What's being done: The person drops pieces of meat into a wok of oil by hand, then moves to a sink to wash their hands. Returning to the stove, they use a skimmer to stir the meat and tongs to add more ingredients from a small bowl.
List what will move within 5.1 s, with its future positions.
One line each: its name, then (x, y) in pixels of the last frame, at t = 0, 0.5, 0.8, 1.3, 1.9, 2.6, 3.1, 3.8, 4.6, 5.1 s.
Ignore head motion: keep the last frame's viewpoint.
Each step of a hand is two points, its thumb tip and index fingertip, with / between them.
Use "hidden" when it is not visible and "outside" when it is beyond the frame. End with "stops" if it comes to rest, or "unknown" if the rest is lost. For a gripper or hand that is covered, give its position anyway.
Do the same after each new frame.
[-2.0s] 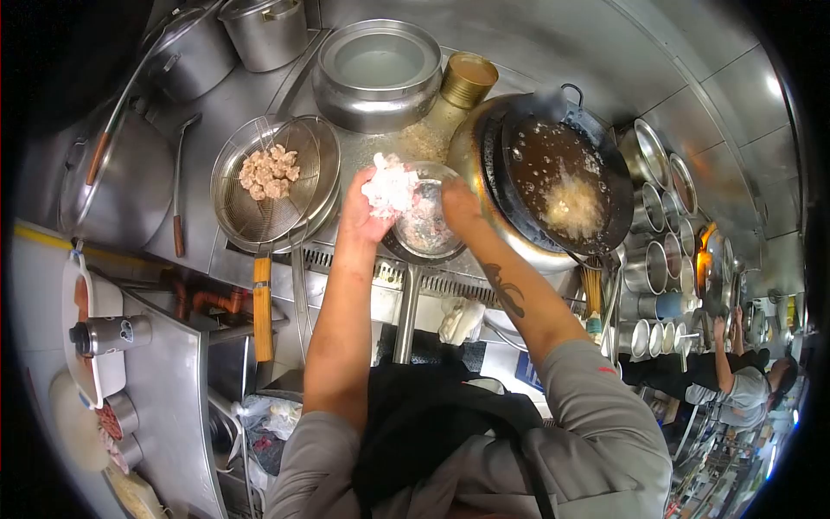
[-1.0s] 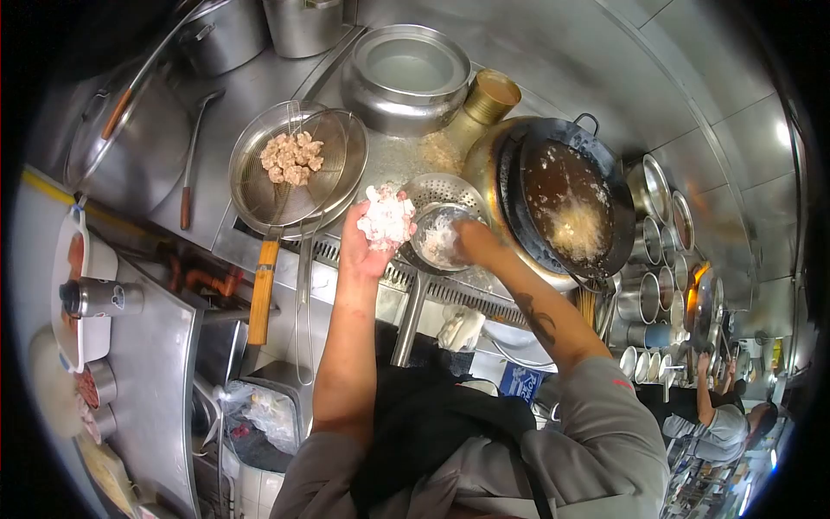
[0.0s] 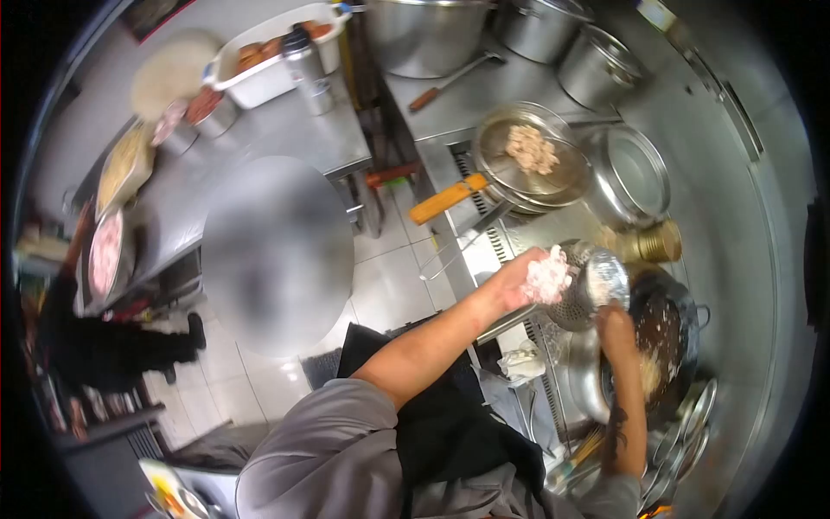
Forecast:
handful of floured raw meat pieces: (547, 276) (514, 312) (516, 303) (519, 289) (545, 290) (592, 293) (601, 305) (620, 299) (613, 295) (617, 289)
small shallow steel bowl: (606, 284) (349, 156) (238, 167) (186, 179) (186, 179) hidden hidden hidden hidden hidden
single floured meat piece: hidden hidden hidden (585, 269) (598, 279) (633, 338) (651, 423) hidden hidden hidden
left hand: (547, 255)/(564, 258) (520, 287)/(535, 295) (490, 268)/(513, 275) (518, 268)/(535, 276) (545, 268)/(562, 275) (598, 274)/(610, 282) (611, 286)/(619, 294) (631, 281)/(637, 295) (621, 286)/(628, 294) (625, 278)/(633, 286)
right hand: (598, 317)/(602, 320) (421, 177)/(424, 175) (277, 174)/(278, 173) (615, 212)/(620, 213) (600, 277)/(595, 275) (624, 337)/(625, 328) (659, 422)/(667, 420) (639, 296)/(634, 292) stops

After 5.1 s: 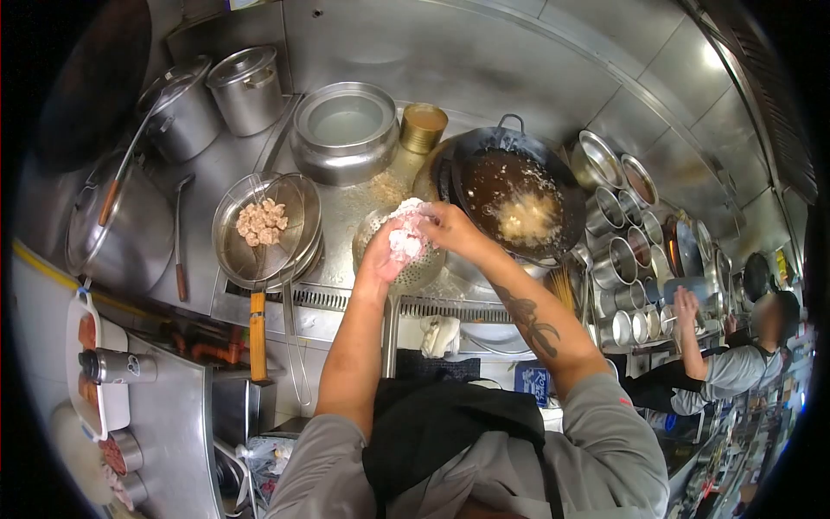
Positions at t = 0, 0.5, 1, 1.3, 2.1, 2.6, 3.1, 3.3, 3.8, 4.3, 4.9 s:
handful of floured raw meat pieces: (407, 234) (406, 231) (404, 236) (382, 236) (374, 243) (383, 250) (404, 249) (401, 248) (402, 243) (416, 242) (418, 244)
left hand: (402, 221)/(416, 213) (393, 213)/(411, 209) (391, 222)/(407, 217) (371, 225)/(384, 215) (363, 233)/(375, 222) (375, 238)/(389, 227) (397, 234)/(411, 229) (393, 230)/(409, 225) (393, 225)/(410, 222) (409, 222)/(424, 221) (413, 227)/(425, 227)
right hand: (421, 223)/(419, 217) (422, 221)/(416, 209) (436, 195)/(430, 194) (429, 199)/(427, 197) (532, 199)/(522, 183) (578, 188)/(581, 176) (402, 212)/(399, 206) (400, 224)/(399, 222) (426, 198)/(418, 201) (422, 198)/(418, 204) (420, 192)/(416, 196)

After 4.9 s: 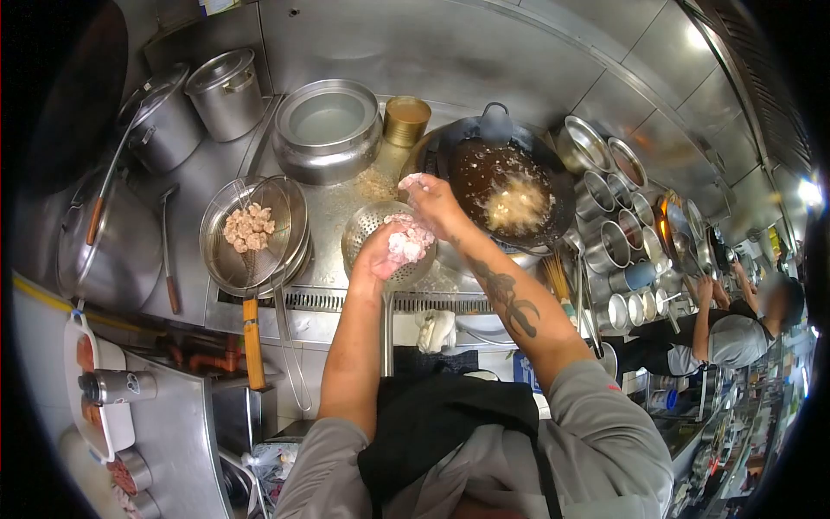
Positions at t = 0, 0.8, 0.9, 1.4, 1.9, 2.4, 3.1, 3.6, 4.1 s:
handful of floured raw meat pieces: (407, 240) (392, 235) (390, 236) (393, 239) (385, 241) (400, 244) (380, 240) (334, 236) (388, 229)
left hand: (402, 223)/(414, 222) (386, 227)/(397, 217) (386, 229)/(398, 216) (390, 228)/(400, 222) (383, 225)/(391, 214) (405, 222)/(409, 223) (373, 218)/(385, 218) (322, 209)/(338, 210) (374, 202)/(390, 194)
right hand: (407, 186)/(403, 191) (415, 228)/(411, 220) (420, 221)/(417, 223) (406, 221)/(409, 229) (424, 193)/(413, 196) (401, 174)/(398, 190) (556, 198)/(558, 201) (732, 86)/(725, 68) (399, 246)/(391, 215)

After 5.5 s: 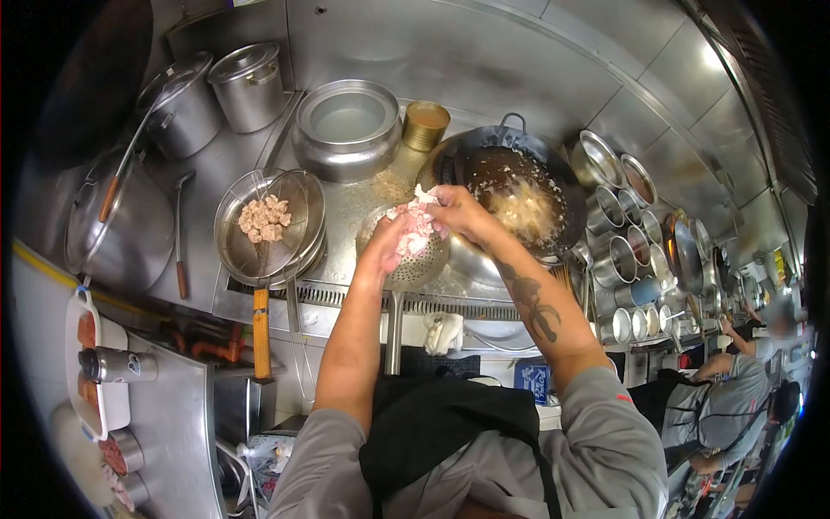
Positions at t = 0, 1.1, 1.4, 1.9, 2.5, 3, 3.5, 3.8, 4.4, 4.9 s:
left hand: (417, 216)/(424, 209) (428, 228)/(427, 223) (428, 227)/(429, 226) (404, 220)/(406, 217) (417, 225)/(422, 217) (428, 237)/(431, 224) (423, 228)/(425, 216) (420, 224)/(422, 212) (410, 219)/(417, 206) (402, 221)/(406, 207)
right hand: (425, 209)/(423, 211) (434, 218)/(437, 219) (436, 236)/(440, 231) (509, 202)/(492, 210) (536, 211)/(531, 196) (441, 213)/(434, 214) (433, 212)/(429, 214) (427, 225)/(423, 225) (455, 208)/(452, 209) (535, 220)/(540, 220)

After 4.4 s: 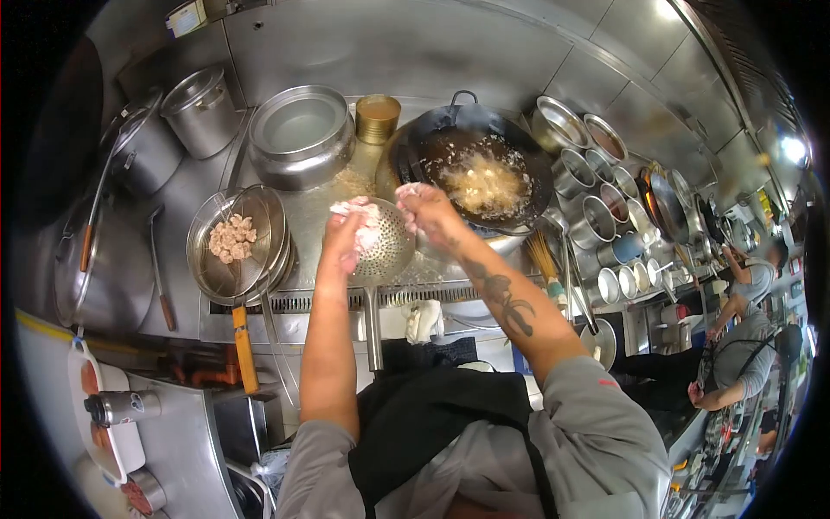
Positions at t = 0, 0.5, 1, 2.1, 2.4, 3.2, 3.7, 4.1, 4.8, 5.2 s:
handful of floured raw meat pieces: (362, 224) (353, 226) (392, 227) (367, 224) (347, 223) (379, 219) (367, 217) (361, 225) (361, 239) (372, 236)
left hand: (363, 214)/(368, 200) (356, 217)/(359, 203) (402, 227)/(400, 205) (365, 215)/(367, 205) (340, 214)/(348, 203) (374, 206)/(377, 200) (367, 199)/(369, 196) (356, 205)/(362, 203) (344, 215)/(361, 214) (351, 201)/(372, 207)
right hand: (404, 195)/(401, 196) (492, 193)/(499, 192) (406, 208)/(405, 196) (413, 171)/(407, 179) (465, 168)/(461, 164) (389, 212)/(384, 206) (388, 209)/(393, 217) (445, 156)/(436, 158) (438, 165)/(436, 149) (374, 212)/(374, 211)

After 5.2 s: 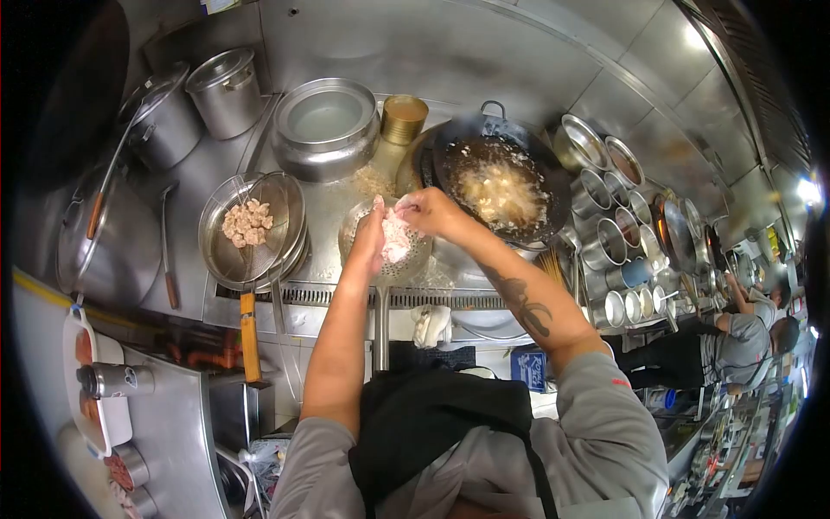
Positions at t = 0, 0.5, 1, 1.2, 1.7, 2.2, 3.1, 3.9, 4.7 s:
handful of floured raw meat pieces: (394, 236) (399, 235) (398, 241) (399, 245) (380, 234) (363, 225) (405, 208) (394, 208) (410, 214)
left hand: (377, 199)/(396, 208) (382, 200)/(401, 207) (392, 204)/(398, 201) (394, 205)/(395, 203) (376, 206)/(383, 208) (354, 207)/(360, 207) (405, 208)/(402, 196) (402, 208)/(398, 198) (416, 219)/(421, 212)
right hand: (399, 213)/(399, 212) (406, 214)/(402, 216) (411, 221)/(408, 224) (410, 232)/(407, 227) (462, 182)/(456, 188) (523, 208)/(526, 212) (417, 223)/(410, 205) (424, 223)/(422, 215) (489, 209)/(480, 187)

